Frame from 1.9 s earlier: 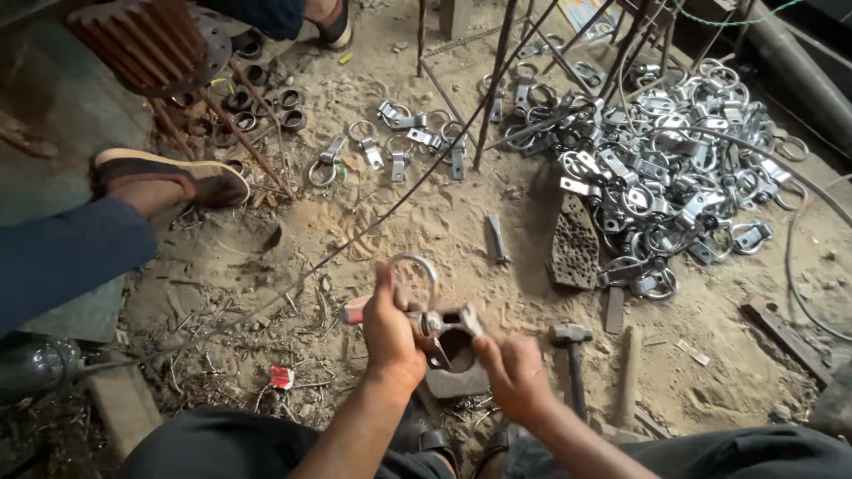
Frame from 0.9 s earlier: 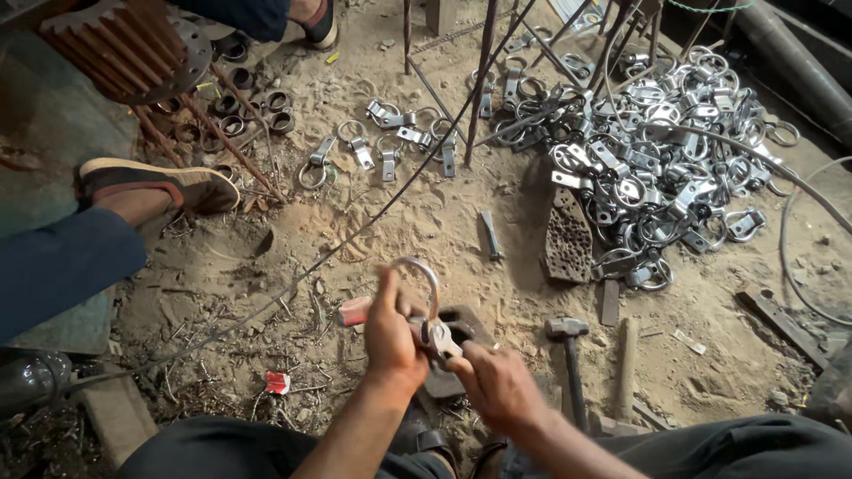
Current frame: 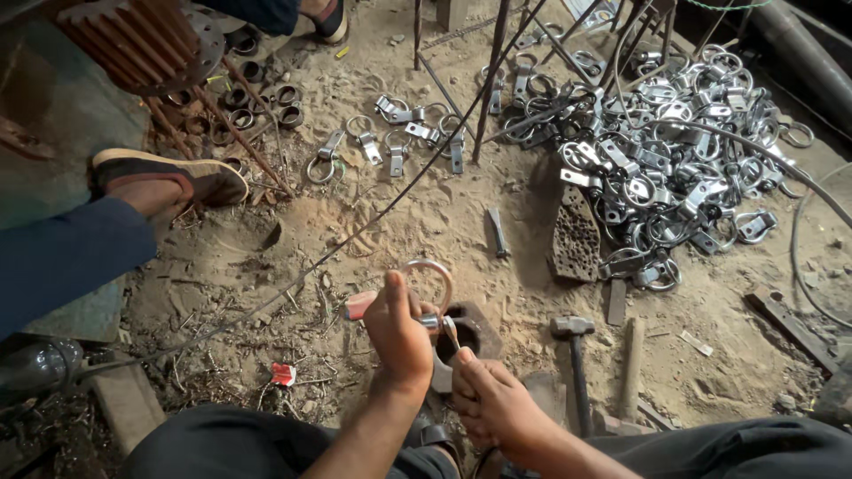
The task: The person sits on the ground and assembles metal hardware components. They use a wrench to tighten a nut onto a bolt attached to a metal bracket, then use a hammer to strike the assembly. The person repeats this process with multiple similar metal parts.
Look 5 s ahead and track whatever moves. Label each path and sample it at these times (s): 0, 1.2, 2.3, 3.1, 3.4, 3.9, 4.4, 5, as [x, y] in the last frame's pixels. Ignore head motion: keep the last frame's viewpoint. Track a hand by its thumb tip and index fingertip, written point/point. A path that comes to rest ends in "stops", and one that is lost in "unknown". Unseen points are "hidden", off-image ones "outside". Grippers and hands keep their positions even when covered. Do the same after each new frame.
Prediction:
steel ring shackle: [426, 285] [424, 281] [415, 283] [443, 299] [445, 299] [452, 298] [446, 296] [446, 297]
folded steel bracket: [430, 323] [432, 339] [432, 341] [445, 354] stops
open-ended wrench: [457, 343] [484, 322] [476, 342] [501, 332] [504, 338] [512, 329] [503, 327] [497, 331]
steel bolt: [441, 322] [439, 326] [433, 325] [454, 343] stops
left hand: [389, 276]/[413, 308] [385, 267]/[407, 299] [375, 271]/[397, 302] [405, 283]/[432, 320] [406, 284]/[433, 317] [416, 284]/[442, 321] [408, 282]/[436, 316] [407, 280]/[431, 318]
right hand: [466, 353]/[471, 395] [476, 339]/[467, 354] [466, 353]/[477, 353] [465, 347]/[465, 347] [468, 349]/[466, 345] [472, 354]/[470, 347] [466, 359]/[470, 341] [462, 348]/[460, 340]

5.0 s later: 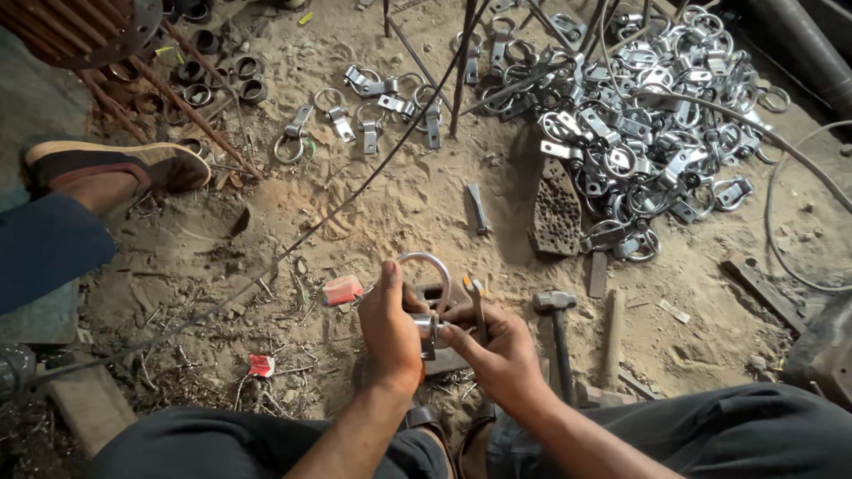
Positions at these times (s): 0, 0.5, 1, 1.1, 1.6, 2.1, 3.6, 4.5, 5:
steel ring shackle: [423, 279] [399, 280] [392, 274] [389, 271] [391, 269] [393, 269] [436, 301] [476, 259] [480, 256]
folded steel bracket: [426, 334] [415, 337] [420, 333] [418, 330] [428, 335] [425, 331] [445, 356] [486, 320] [492, 312]
open-ended wrench: [478, 311] [529, 277] [502, 287] [537, 279] [448, 326] [458, 334] [483, 319] [526, 278] [531, 269]
steel bolt: [435, 327] [426, 326] [410, 316] [407, 314] [410, 312] [408, 310] hidden [467, 295] [459, 287]
left hand: [382, 264]/[410, 301] [360, 263]/[379, 289] [357, 264]/[380, 288] [355, 266]/[381, 286] [365, 260]/[387, 281] [368, 257]/[397, 275] [405, 286]/[429, 309] [450, 284]/[460, 295] [436, 275]/[433, 290]
right hand: [442, 331]/[441, 322] [526, 304]/[528, 282] [513, 337]/[498, 306] [520, 325]/[502, 299] [480, 347]/[476, 330] [508, 347]/[494, 334] [435, 347]/[438, 319] [488, 294]/[484, 282] [494, 288]/[490, 280]

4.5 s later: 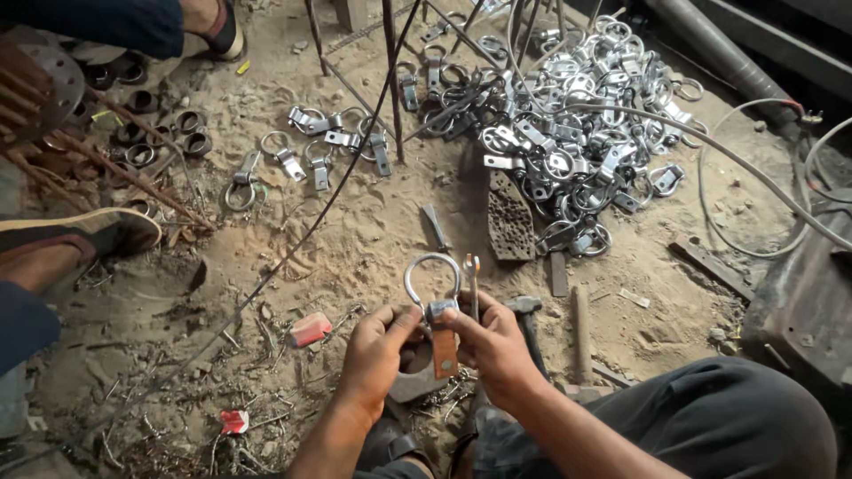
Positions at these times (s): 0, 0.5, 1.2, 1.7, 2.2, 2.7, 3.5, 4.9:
steel ring shackle: [433, 279] [436, 276] [485, 246] [434, 287] [386, 306] [378, 304] [397, 324] [418, 336]
folded steel bracket: [443, 339] [445, 331] [484, 302] [446, 333] [463, 334] [467, 304] [434, 267] [434, 267]
open-ended wrench: [474, 293] [476, 283] [525, 262] [465, 285] [474, 301] [484, 273] [457, 295] [457, 295]
metal-handled hammer: [527, 327] [527, 327] [527, 327] [527, 327] [527, 327] [527, 327] [521, 327] [486, 310]
steel bolt: [423, 317] [415, 311] [482, 343] stops
left hand: [412, 307]/[424, 316] [396, 301]/[397, 316] [440, 337]/[434, 331] [412, 323]/[419, 291] [352, 274]/[376, 298] [337, 288]/[360, 302] [389, 306]/[400, 313] [427, 337]/[421, 324]
right hand: [447, 312]/[444, 301] [453, 305]/[449, 298] [493, 274]/[491, 260] [457, 301]/[453, 303] [464, 302]/[456, 315] [489, 286]/[478, 285] [511, 328]/[531, 339] [491, 298]/[485, 307]

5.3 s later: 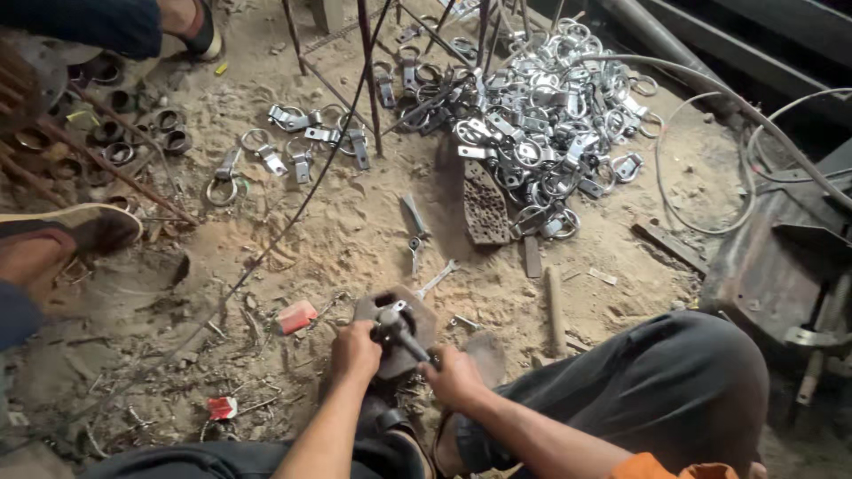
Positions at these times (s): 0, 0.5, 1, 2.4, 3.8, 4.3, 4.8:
steel ring shackle: [390, 315] [397, 321] [393, 320] [382, 310] [359, 316] [363, 326] [362, 301]
metal-handled hammer: [411, 345] [436, 294] [424, 327] [440, 325] [445, 340] [449, 334] [452, 349]
left hand: [377, 331]/[382, 316] [396, 332]/[394, 328] [394, 329]/[392, 324] [384, 304]/[376, 301] [366, 305]/[351, 306] [369, 311]/[362, 311] [367, 291]/[359, 296]
right hand: [420, 361]/[428, 352] [443, 322]/[441, 316] [432, 346]/[437, 338] [423, 333]/[427, 330] [394, 329]/[412, 314] [409, 357]/[435, 318] [436, 370]/[452, 324]

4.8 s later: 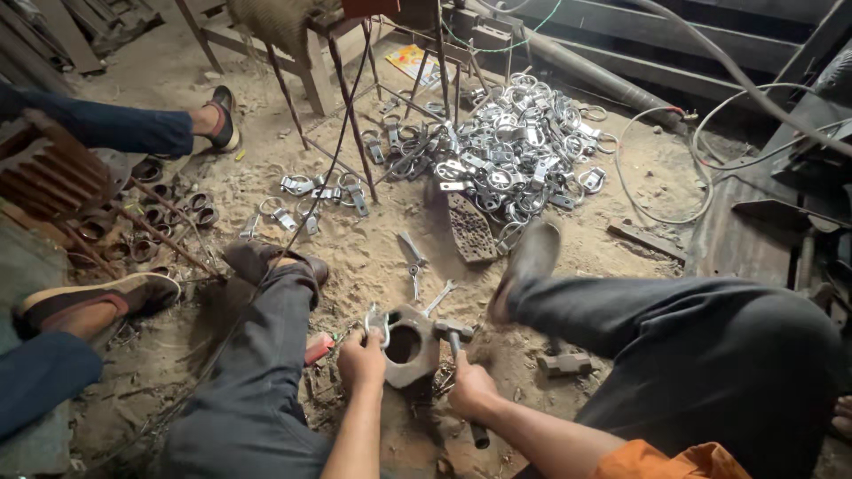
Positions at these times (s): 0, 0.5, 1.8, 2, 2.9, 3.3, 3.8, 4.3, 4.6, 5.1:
steel ring shackle: [377, 327] [391, 334] [377, 359] [373, 362] [373, 363] [371, 374] [401, 349] [401, 342] stops
metal-handled hammer: [455, 346] [459, 350] [443, 354] [450, 352] [448, 353] [448, 352] [448, 354] [462, 327] [455, 310] [447, 338]
left hand: [379, 318]/[374, 325] [398, 330]/[391, 331] [378, 341]/[371, 343] [367, 353]/[358, 341] [386, 376]/[380, 363] [383, 380]/[374, 369] [391, 336]/[388, 337] [401, 342]/[398, 339] [403, 346]/[397, 343] [401, 349]/[394, 344]
right hand: [454, 389]/[463, 345] [454, 382]/[462, 361] [451, 377]/[454, 396] [451, 368]/[453, 387] [453, 371]/[453, 391] [453, 373]/[452, 392] [452, 374]/[453, 394] [467, 365]/[470, 376] [456, 360]/[457, 365] [458, 377]/[463, 390]

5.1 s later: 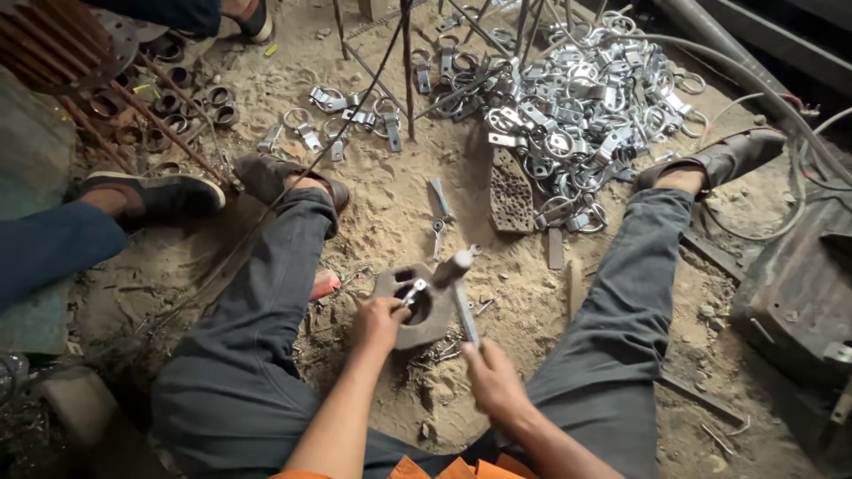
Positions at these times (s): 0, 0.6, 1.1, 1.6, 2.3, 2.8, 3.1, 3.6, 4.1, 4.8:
steel ring shackle: [411, 294] [415, 298] [400, 299] [416, 296] [401, 299] [395, 290] [380, 283] [366, 306] [374, 314] [373, 316]
metal-handled hammer: [463, 303] [478, 299] [470, 306] [481, 272] [468, 303] [504, 277] [509, 272] [516, 286] stops
left hand: [412, 304]/[406, 296] [416, 306]/[410, 302] [394, 285]/[397, 297] [418, 307]/[413, 303] [397, 283]/[399, 293] [388, 276]/[395, 287] [364, 281]/[373, 283] [363, 311]/[366, 299] [366, 318]/[369, 309] [370, 313]/[368, 298]
right hand: [465, 346]/[468, 359] [472, 339]/[478, 349] [463, 345]/[471, 355] [483, 325]/[480, 336] [465, 344]/[476, 353] [502, 308]/[508, 311] [530, 304]/[534, 294] [484, 325]/[498, 309] [477, 322]/[498, 307] [492, 314]/[487, 308]

